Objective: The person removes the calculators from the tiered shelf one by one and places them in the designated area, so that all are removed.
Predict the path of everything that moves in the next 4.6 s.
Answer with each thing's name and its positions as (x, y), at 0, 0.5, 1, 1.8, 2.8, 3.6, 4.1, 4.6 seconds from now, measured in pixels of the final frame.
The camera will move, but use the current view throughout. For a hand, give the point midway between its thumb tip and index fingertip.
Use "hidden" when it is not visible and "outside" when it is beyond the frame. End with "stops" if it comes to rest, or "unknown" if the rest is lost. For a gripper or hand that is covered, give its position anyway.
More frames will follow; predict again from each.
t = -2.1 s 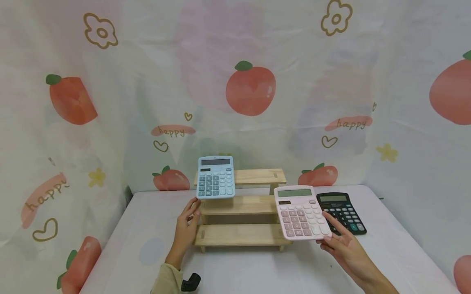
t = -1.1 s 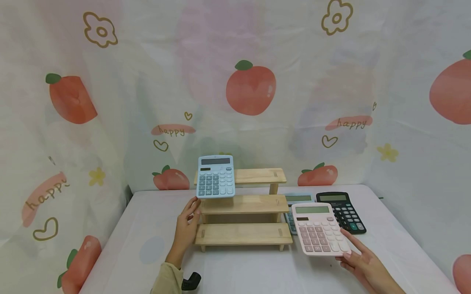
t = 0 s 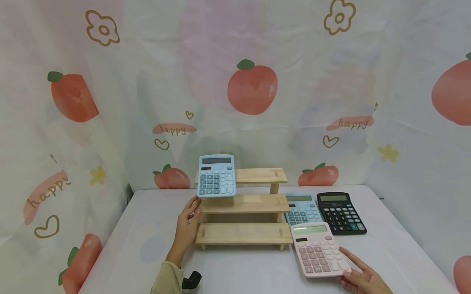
right hand: (351, 257) (349, 259) (350, 262) (352, 261) (342, 240) (307, 220) (288, 212) (273, 205)

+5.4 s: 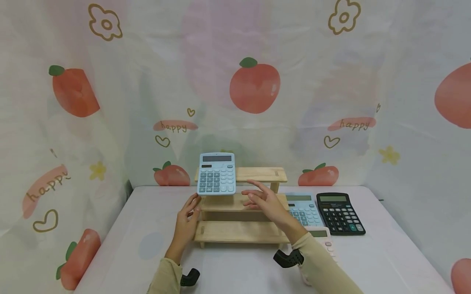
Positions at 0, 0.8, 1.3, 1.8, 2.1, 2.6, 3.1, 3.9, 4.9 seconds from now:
light blue calculator: (216, 174) (216, 174) (217, 174) (217, 174) (220, 176) (226, 179) (231, 184) (239, 190) (248, 197)
right hand: (256, 187) (242, 180) (241, 181) (242, 180) (245, 181) (251, 185) (257, 190) (265, 196) (277, 204)

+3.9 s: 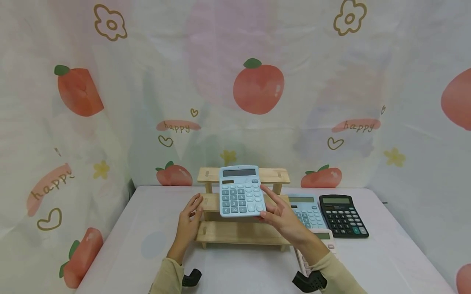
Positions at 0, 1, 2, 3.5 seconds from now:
light blue calculator: (241, 191) (251, 198) (274, 208) (313, 224)
right hand: (268, 197) (280, 205) (304, 216) (345, 232)

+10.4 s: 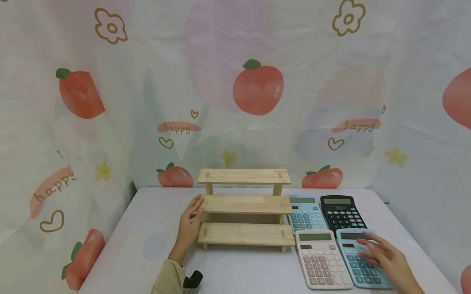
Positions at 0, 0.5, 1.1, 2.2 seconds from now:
right hand: (371, 233) (353, 225) (334, 214) (313, 201)

